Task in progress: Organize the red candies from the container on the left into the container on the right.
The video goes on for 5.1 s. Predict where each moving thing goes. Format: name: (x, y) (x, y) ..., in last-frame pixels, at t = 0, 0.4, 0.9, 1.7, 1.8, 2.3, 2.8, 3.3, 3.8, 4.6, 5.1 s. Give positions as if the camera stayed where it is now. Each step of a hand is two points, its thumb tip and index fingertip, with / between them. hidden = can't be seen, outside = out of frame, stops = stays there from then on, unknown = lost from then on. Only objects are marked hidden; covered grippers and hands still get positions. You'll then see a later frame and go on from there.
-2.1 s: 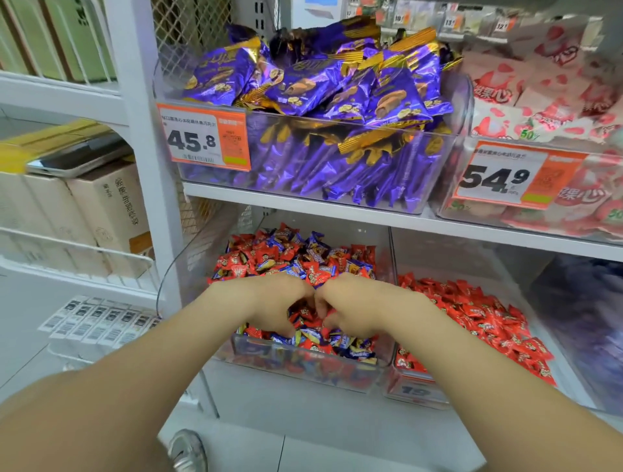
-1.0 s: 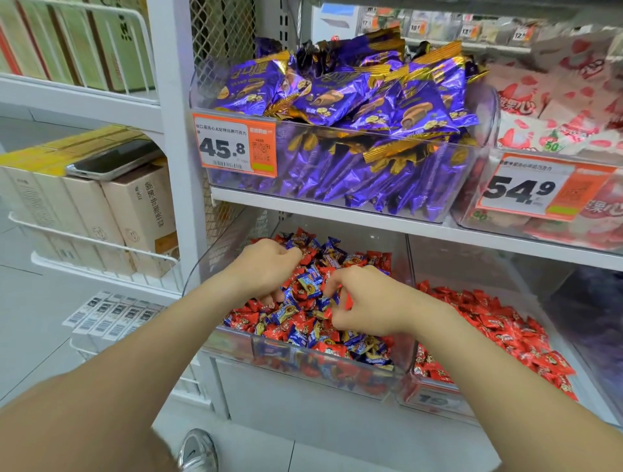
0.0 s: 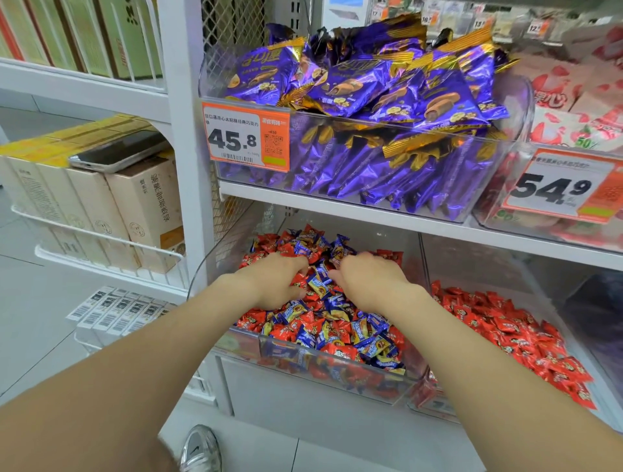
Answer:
handful of red candies: (300, 253) (299, 254) (281, 248) (271, 290) (272, 296) (272, 293) (275, 298) (271, 289) (256, 266) (268, 268) (328, 262)
handful of red candies: (346, 278) (342, 269) (311, 293) (326, 275) (327, 274) (335, 278) (327, 290) (324, 281) (301, 302) (311, 290) (362, 295)
left hand: (306, 292)/(303, 274) (304, 251)/(291, 261) (290, 260)/(278, 256) (277, 305)/(268, 293) (277, 313)/(277, 292) (284, 319)/(276, 298) (282, 315)/(273, 290) (280, 302)/(272, 295) (271, 272)/(256, 272) (284, 274)/(273, 270) (343, 262)/(331, 271)
right hand: (333, 269)/(355, 282) (336, 268)/(343, 284) (312, 295)/(312, 288) (318, 277)/(341, 293) (318, 276)/(334, 291) (319, 278)/(339, 295) (308, 293)/(319, 305) (305, 283)/(317, 297) (279, 322)/(284, 319) (307, 284)/(315, 300) (354, 277)/(353, 287)

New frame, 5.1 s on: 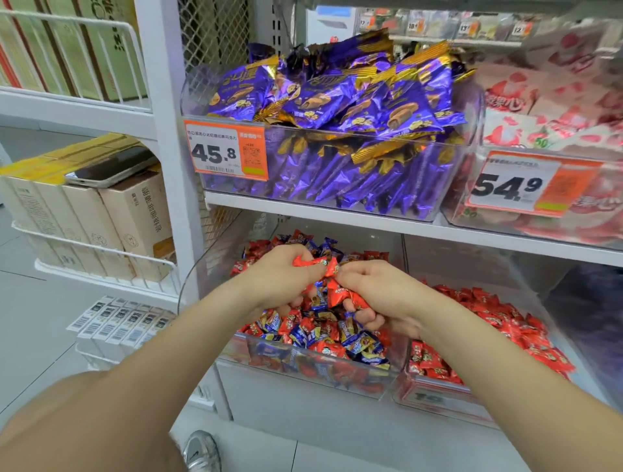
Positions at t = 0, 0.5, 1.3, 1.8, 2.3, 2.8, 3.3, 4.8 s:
handful of red candies: (311, 264) (401, 276) hidden hidden hidden hidden hidden hidden
handful of red candies: (345, 294) (444, 272) hidden hidden hidden hidden hidden hidden
blue wrapped candy: hidden hidden (467, 338) (395, 293) hidden hidden hidden hidden
handful of red candies: hidden hidden hidden hidden hidden (284, 264) (263, 256) (261, 286)
handful of red candies: hidden hidden hidden hidden hidden (302, 273) (321, 249) hidden
left hand: (325, 263)/(315, 272) (428, 278)/(412, 284) (450, 315)/(452, 312) (355, 311)/(343, 315) (248, 279)/(251, 259) (287, 277)/(289, 254) (262, 249)/(262, 254) (271, 304)/(252, 295)
right hand: (336, 277)/(336, 287) (451, 269)/(449, 276) (476, 345)/(462, 326) (392, 291)/(378, 287) (310, 265)/(301, 259) (310, 279)/(301, 269) (317, 252)/(323, 266) (301, 249)/(318, 264)

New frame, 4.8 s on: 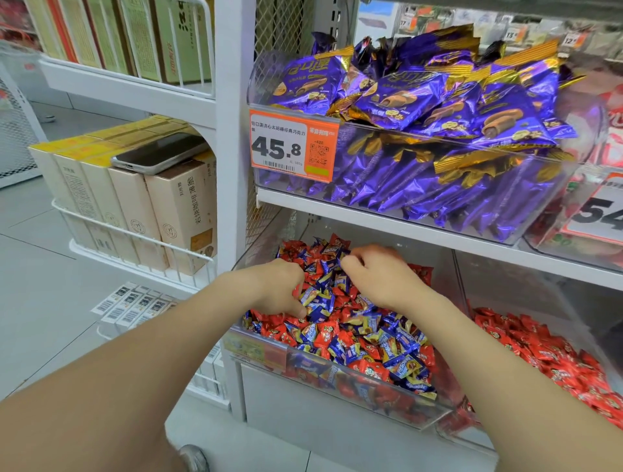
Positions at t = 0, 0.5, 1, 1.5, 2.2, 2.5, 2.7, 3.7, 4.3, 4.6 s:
handful of red candies: (298, 291) (293, 300) (303, 299) (351, 277) (533, 333) (551, 349) hidden hidden hidden hidden
handful of red candies: hidden (340, 309) (347, 293) (432, 285) hidden hidden hidden hidden hidden hidden
handful of red candies: hidden hidden hidden hidden hidden hidden hidden (352, 321) (353, 334) (357, 291)
left hand: (308, 312)/(288, 300) (304, 319)/(280, 299) (311, 313)/(287, 302) (376, 285)/(346, 290) (556, 338)/(528, 324) (565, 361)/(549, 330) (569, 380)/(556, 338) (343, 335)/(363, 314) (347, 333)/(344, 327) (340, 306)/(345, 310)
right hand: (345, 257)/(365, 275) (315, 334)/(341, 314) (335, 306)/(363, 304) (409, 284)/(425, 311) (491, 393)/(468, 348) (548, 361)/(537, 330) (581, 354)/(564, 345) (377, 373)/(369, 368) (383, 337)/(391, 328) (389, 378)/(372, 363)

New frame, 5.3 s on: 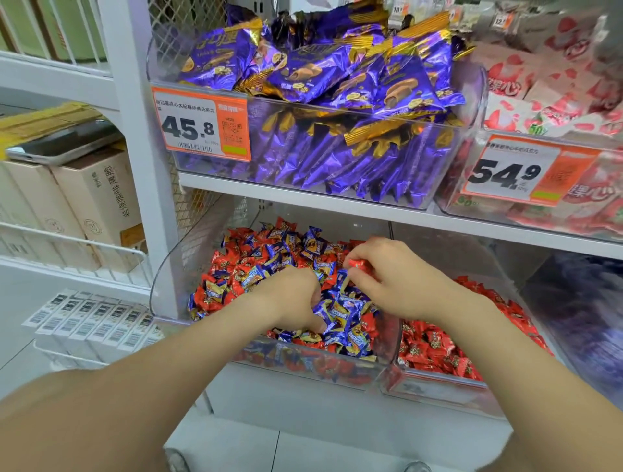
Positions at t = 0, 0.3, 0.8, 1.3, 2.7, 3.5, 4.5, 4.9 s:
handful of red candies: hidden hidden hidden hidden (285, 269) (286, 274) (462, 299) hidden
handful of red candies: (356, 265) (342, 271) hidden hidden (331, 283) (312, 285) (495, 302) hidden
left hand: (326, 329)/(301, 313) (317, 333)/(299, 319) (309, 321)/(292, 318) (305, 242)/(275, 263) (291, 275)/(301, 281) (293, 281)/(294, 280) (471, 307)/(478, 296) (442, 267)/(446, 279)
right hand: (348, 269)/(344, 270) (354, 273)/(333, 273) (331, 275)/(341, 282) (344, 257)/(342, 269) (328, 260)/(338, 279) (312, 293)/(312, 280) (488, 302)/(474, 295) (477, 294)/(459, 299)

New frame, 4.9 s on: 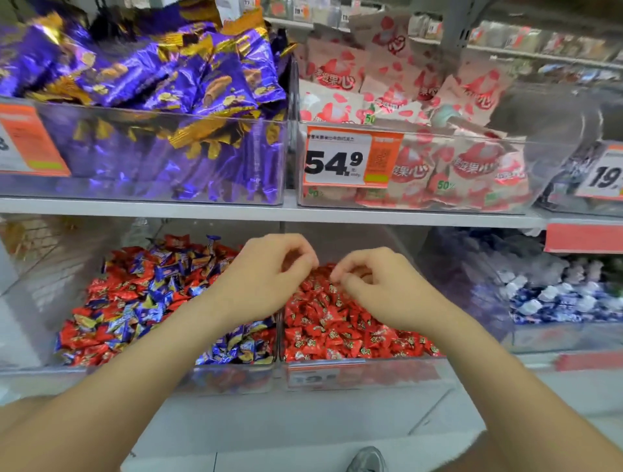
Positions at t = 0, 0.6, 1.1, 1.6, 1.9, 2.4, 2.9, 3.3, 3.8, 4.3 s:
handful of red candies: hidden hidden hidden hidden hidden (158, 279) (165, 297) hidden hidden hidden
handful of red candies: hidden hidden hidden hidden (169, 296) (214, 284) (211, 301) (230, 269) (232, 305) (208, 273)
left hand: (310, 257)/(315, 269) (177, 289)/(167, 250) (156, 313)/(151, 248) (146, 319)/(154, 246) (138, 296)/(170, 262) (165, 287)/(139, 294) (162, 310)/(185, 300) (158, 288)/(148, 303) (137, 319)/(132, 327) (125, 343)/(115, 331)
right hand: (348, 278)/(332, 285) (213, 288)/(243, 250) (183, 287)/(197, 281) (198, 293)/(170, 264) (174, 305)/(168, 289) (196, 256)/(207, 278) (180, 345)/(196, 309) (216, 279)/(226, 283) (228, 319)/(230, 296) (196, 283)/(192, 288)

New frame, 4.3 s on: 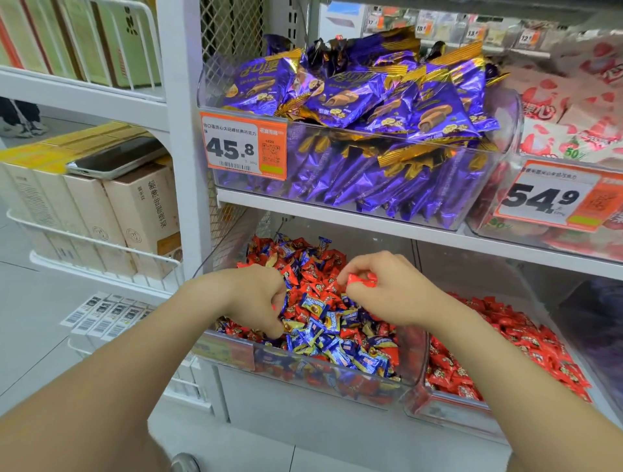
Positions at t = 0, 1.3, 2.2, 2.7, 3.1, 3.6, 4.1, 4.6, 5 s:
handful of red candies: hidden (307, 286) (432, 298) (518, 337) hidden hidden hidden hidden hidden
handful of red candies: (360, 281) (344, 269) (501, 321) hidden hidden hidden hidden hidden hidden
handful of red candies: hidden hidden hidden hidden hidden hidden (374, 302) (393, 313) (381, 311)
handful of red candies: hidden hidden hidden hidden hidden hidden (339, 300) (358, 314) (352, 320)
left hand: (281, 327)/(272, 314) (306, 299)/(317, 274) (457, 308)/(453, 290) (525, 347)/(523, 324) (509, 330)/(515, 330) (337, 325)/(358, 304) (334, 311)/(349, 304) (361, 349)/(376, 320) (351, 331)/(349, 320)
right hand: (349, 288)/(344, 292) (335, 267)/(339, 253) (482, 345)/(480, 324) (518, 359)/(496, 328) (533, 319)/(509, 327) (391, 319)/(377, 304) (373, 307)/(363, 303) (417, 308)/(389, 322) (394, 356)/(382, 341)

